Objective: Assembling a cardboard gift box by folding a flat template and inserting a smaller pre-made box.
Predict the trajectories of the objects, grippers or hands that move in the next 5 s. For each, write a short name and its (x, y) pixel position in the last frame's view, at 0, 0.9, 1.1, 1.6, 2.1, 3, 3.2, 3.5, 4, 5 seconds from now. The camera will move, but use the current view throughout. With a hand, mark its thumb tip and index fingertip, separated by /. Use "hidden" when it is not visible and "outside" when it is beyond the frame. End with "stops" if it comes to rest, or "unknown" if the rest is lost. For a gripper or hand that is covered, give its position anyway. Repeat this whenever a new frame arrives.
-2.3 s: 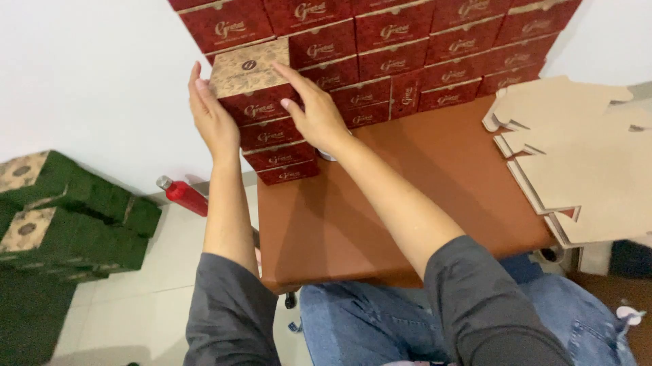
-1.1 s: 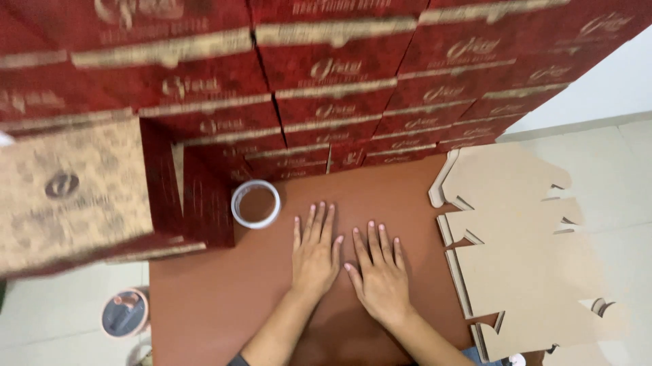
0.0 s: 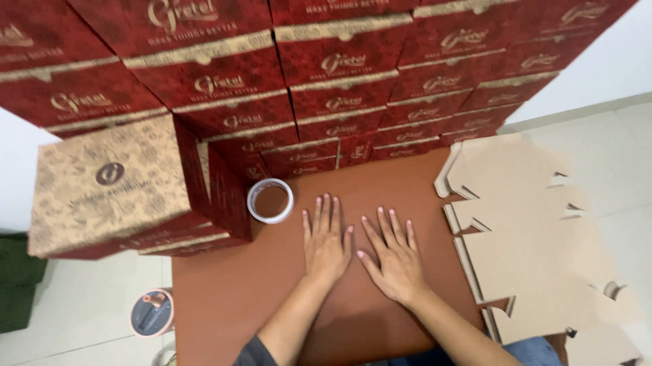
flat cardboard gift box template with red printed side: (530, 244) (530, 244) (530, 244) (530, 244) (530, 244) (548, 238) (562, 247) (477, 294) (387, 287) (384, 273)
left hand: (351, 230)/(337, 200) (347, 236)/(333, 207) (345, 259)/(339, 235) (232, 326)/(184, 333) (251, 365)/outside (369, 327)/(361, 300) (371, 329)/(363, 302) outside/(372, 345) outside (341, 337)/(354, 319)
right hand: (361, 255)/(363, 222) (357, 266)/(361, 228) (386, 303)/(390, 259) (540, 333)/(520, 305) (547, 336)/(527, 305) (565, 338)/(554, 333) (590, 338)/(581, 334) outside outside/(430, 359) outside/(352, 324)

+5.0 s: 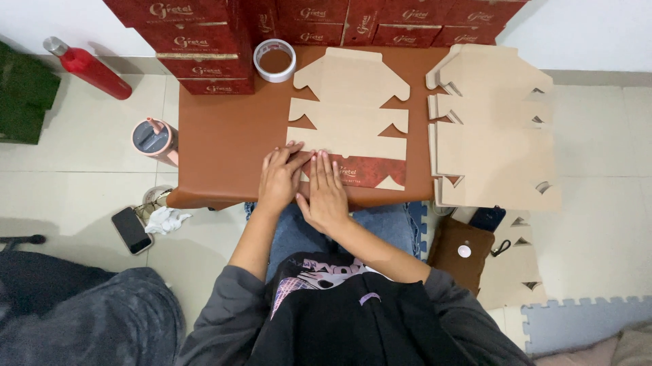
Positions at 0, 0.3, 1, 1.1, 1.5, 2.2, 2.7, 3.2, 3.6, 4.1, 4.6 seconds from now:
flat cardboard gift box template with red printed side: (348, 130) (344, 134) (342, 131) (340, 134) (335, 133) (342, 137) (339, 143) (344, 139) (340, 147) stops
left hand: (301, 168)/(314, 156) (314, 207)/(313, 169) (294, 142)/(284, 139) (292, 134)/(281, 134) (296, 135)/(289, 110) (297, 136)/(294, 119) (299, 137)/(280, 111) (289, 145)/(295, 138) (294, 160)/(297, 157) (303, 135)/(293, 123) (298, 135)/(291, 123)
right hand: (295, 196)/(312, 159) (361, 208)/(361, 170) (391, 134)/(400, 113) (385, 126)/(396, 105) (369, 135)/(373, 118) (369, 156)/(382, 129) (386, 140)/(394, 106) (400, 156)/(391, 148) (386, 156)/(384, 151) (381, 140)/(380, 121) (287, 167)/(300, 133)

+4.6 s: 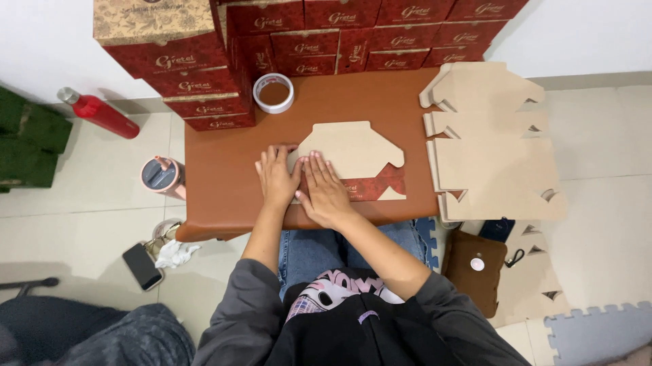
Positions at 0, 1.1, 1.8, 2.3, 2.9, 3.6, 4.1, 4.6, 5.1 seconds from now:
left hand: (304, 161)/(297, 150) (310, 160)/(322, 137) (311, 162)/(317, 139) (311, 159)/(320, 136) (313, 160)/(321, 133) (316, 155)/(299, 128) (325, 182)/(311, 147) (336, 162)/(321, 137) (308, 151)/(287, 127)
right hand: (295, 193)/(306, 160) (367, 159)/(361, 131) (338, 157)/(327, 132) (372, 160)/(387, 140) (342, 169)/(354, 144) (349, 187)/(359, 156) (346, 185)/(357, 155) (346, 186)/(356, 155) (359, 190)/(359, 156)

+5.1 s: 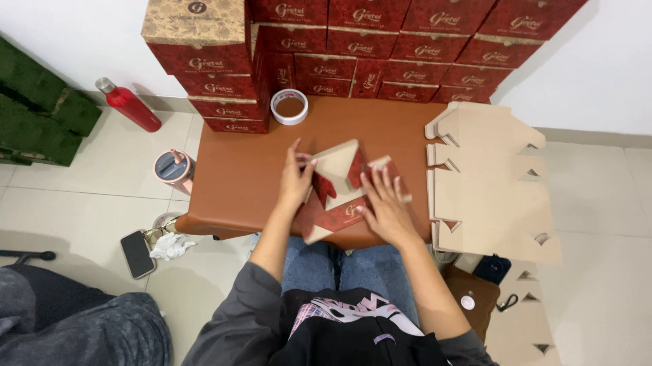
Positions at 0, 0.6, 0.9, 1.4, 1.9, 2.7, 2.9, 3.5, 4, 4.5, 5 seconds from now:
flat cardboard gift box template with red printed side: (344, 191) (313, 185) (308, 186) (315, 181) (318, 180) (317, 179) (319, 180) (328, 175) stops
left hand: (314, 164)/(298, 139) (245, 178)/(238, 168) (240, 191)/(233, 185) (243, 192)/(237, 183) (350, 225)/(361, 206) (357, 229)/(362, 213) (356, 250)/(365, 212) (332, 201)/(334, 183) (334, 194)/(335, 190) (303, 244)/(301, 217) (300, 211)/(297, 210)
right hand: (358, 208)/(363, 175) (352, 236)/(352, 205) (353, 221)/(345, 216) (400, 232)/(383, 216) (380, 248)/(379, 216) (362, 227)/(369, 202) (375, 226)/(382, 203) (370, 232)/(373, 206) (320, 233)/(327, 206) (337, 230)/(333, 207) (331, 234)/(332, 209)

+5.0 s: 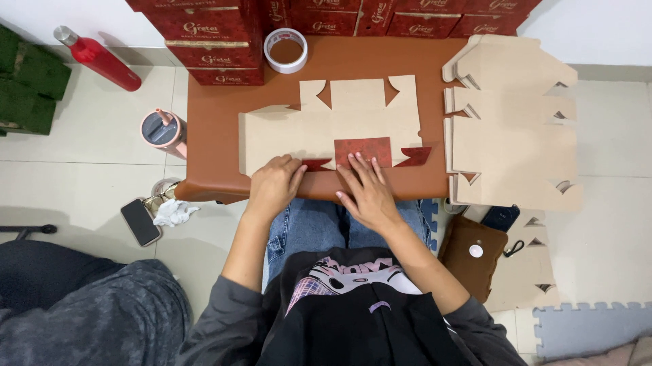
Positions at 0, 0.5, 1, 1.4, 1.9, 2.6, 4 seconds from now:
left hand: (303, 170)/(299, 169) (303, 168)/(299, 144) (306, 166)/(318, 171) (331, 181)/(317, 168) (382, 183)/(387, 151) stops
right hand: (338, 193)/(337, 166) (307, 194)/(307, 169) (364, 187)/(363, 169) (363, 212)/(361, 189) (433, 79)/(437, 73) (381, 129)/(390, 107) (398, 100)/(394, 82)

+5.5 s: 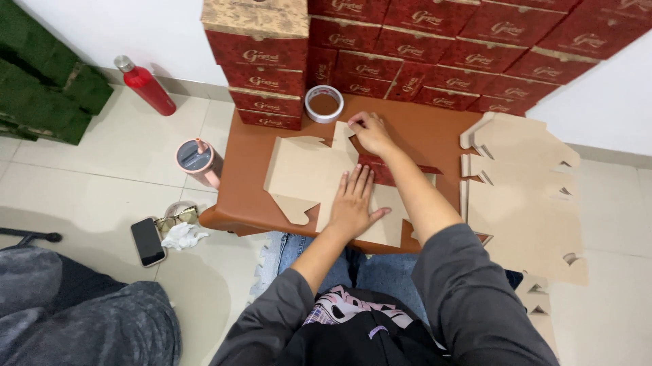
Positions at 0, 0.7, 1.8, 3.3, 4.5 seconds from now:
flat cardboard gift box template with red printed side: (341, 183) (349, 189) (345, 189) (369, 188) (353, 185)
left hand: (390, 211)/(372, 174) (356, 207)/(334, 173) (283, 202)/(254, 175) (342, 192)/(328, 164) (316, 215)/(295, 205)
right hand: (350, 126)/(351, 122) (334, 168)/(334, 144) (329, 194)/(337, 150) (365, 183)/(371, 154) (367, 203)/(358, 166)

